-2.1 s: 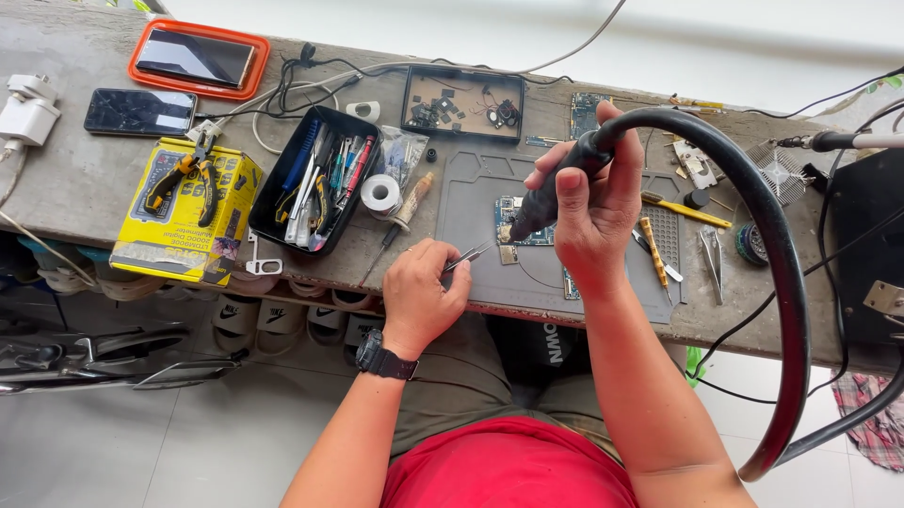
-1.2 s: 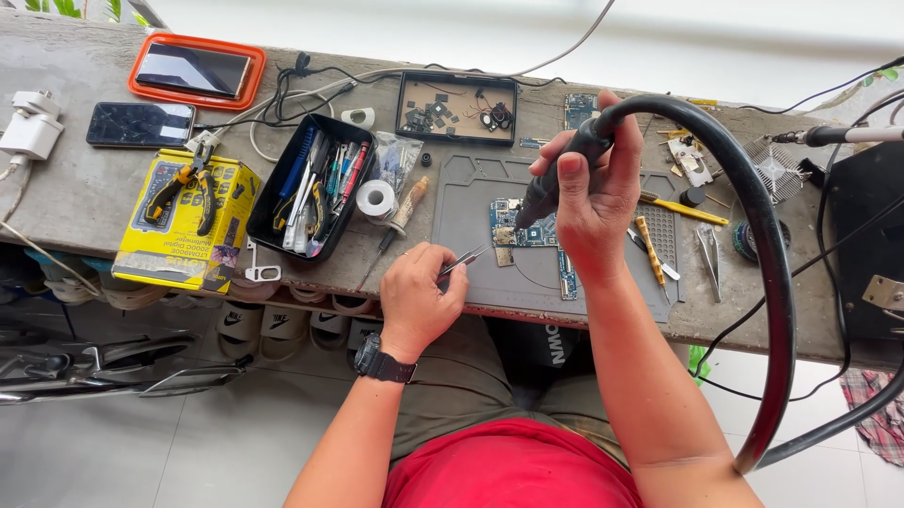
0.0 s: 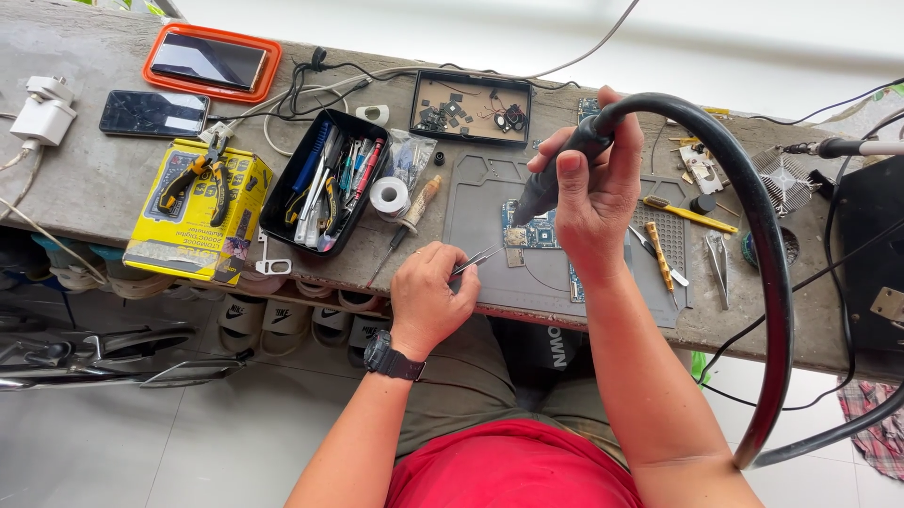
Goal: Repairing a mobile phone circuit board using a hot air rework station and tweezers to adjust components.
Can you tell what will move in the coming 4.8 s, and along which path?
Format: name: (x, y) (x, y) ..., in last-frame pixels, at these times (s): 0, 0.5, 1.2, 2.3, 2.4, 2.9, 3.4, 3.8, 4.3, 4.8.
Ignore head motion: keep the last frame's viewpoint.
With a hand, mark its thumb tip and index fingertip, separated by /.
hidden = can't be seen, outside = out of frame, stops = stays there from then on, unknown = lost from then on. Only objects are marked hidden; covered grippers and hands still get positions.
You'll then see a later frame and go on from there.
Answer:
black hot air gun with hose: (557, 172) (558, 177) (556, 191) (595, 202) (595, 202) (593, 198) (583, 181) (572, 186) (580, 197) (585, 195)
right hand: (571, 154)/(603, 98) (573, 161)/(604, 104) (564, 179)/(604, 117) (595, 190)/(642, 131) (599, 189)/(645, 131) (604, 182)/(648, 123) (589, 170)/(632, 112) (577, 173)/(619, 116) (583, 188)/(625, 127) (588, 183)/(633, 127)

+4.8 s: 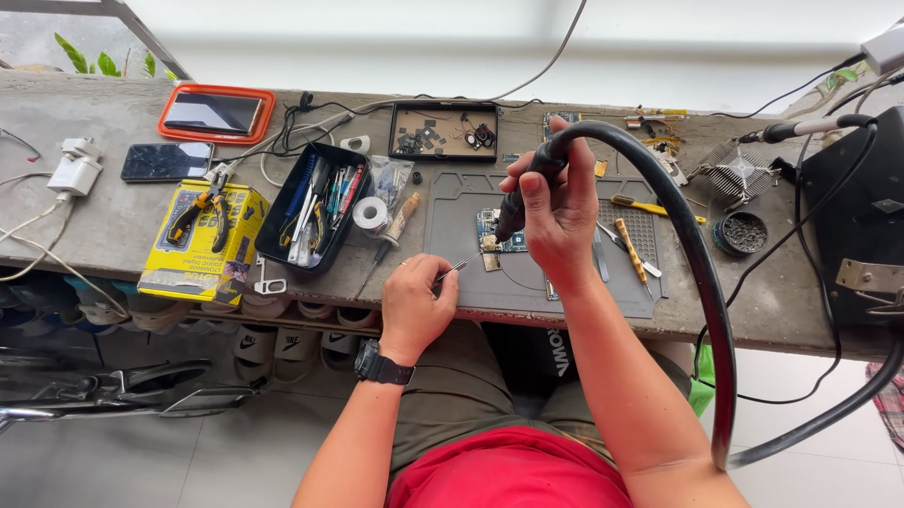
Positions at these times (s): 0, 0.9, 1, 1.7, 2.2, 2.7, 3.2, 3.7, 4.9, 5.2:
black hot air gun with hose: (527, 189) (518, 190) (519, 188) (514, 187) (515, 186) (537, 184) (541, 183) (560, 184) (737, 203) (764, 226)
red metallic tweezers: (449, 275) (462, 266) (462, 264) (460, 261) (460, 261) (461, 260) (463, 259) (465, 257) (437, 257) (463, 257)
left hand: (451, 274)/(449, 278) (457, 272)/(461, 280) (457, 272)/(460, 280) (450, 268)/(453, 282) (451, 267)/(454, 281) (450, 267)/(455, 281) (451, 266)/(456, 281) (455, 263)/(457, 276) (431, 268)/(435, 273) (460, 266)/(461, 269)
right hand: (529, 178)/(559, 124) (526, 174)/(557, 122) (528, 174)/(562, 120) (523, 170)/(545, 121) (524, 171)/(546, 122) (549, 169)/(573, 116) (549, 164)/(573, 115) (579, 163)/(611, 112) (864, 242)/(867, 186) (864, 271)/(859, 233)

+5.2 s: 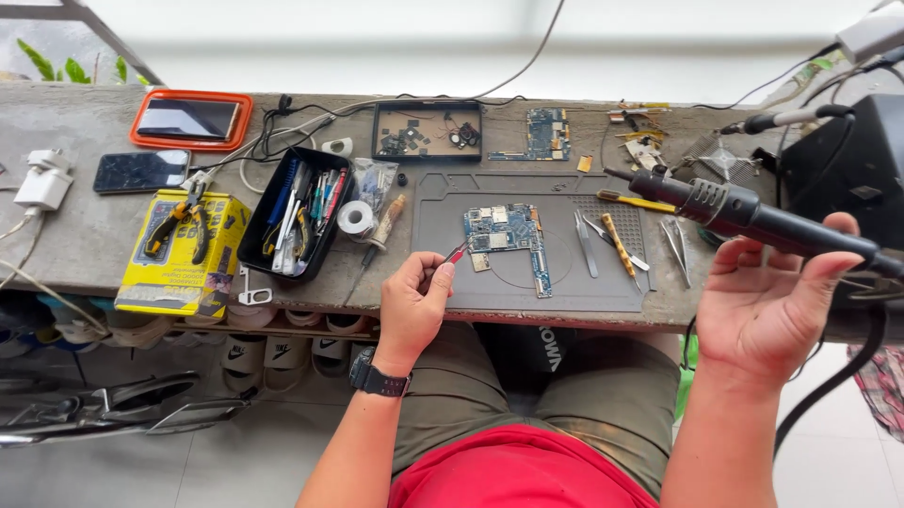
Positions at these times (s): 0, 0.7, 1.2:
black hot air gun with hose: (749, 217) outside (888, 246)
red metallic tweezers: (452, 258) (497, 273) (507, 273)
left hand: (449, 267)/(450, 271) (492, 284)/(491, 280) (498, 285)/(497, 281)
right hand: (848, 259)/(841, 221) outside outside/(898, 309)

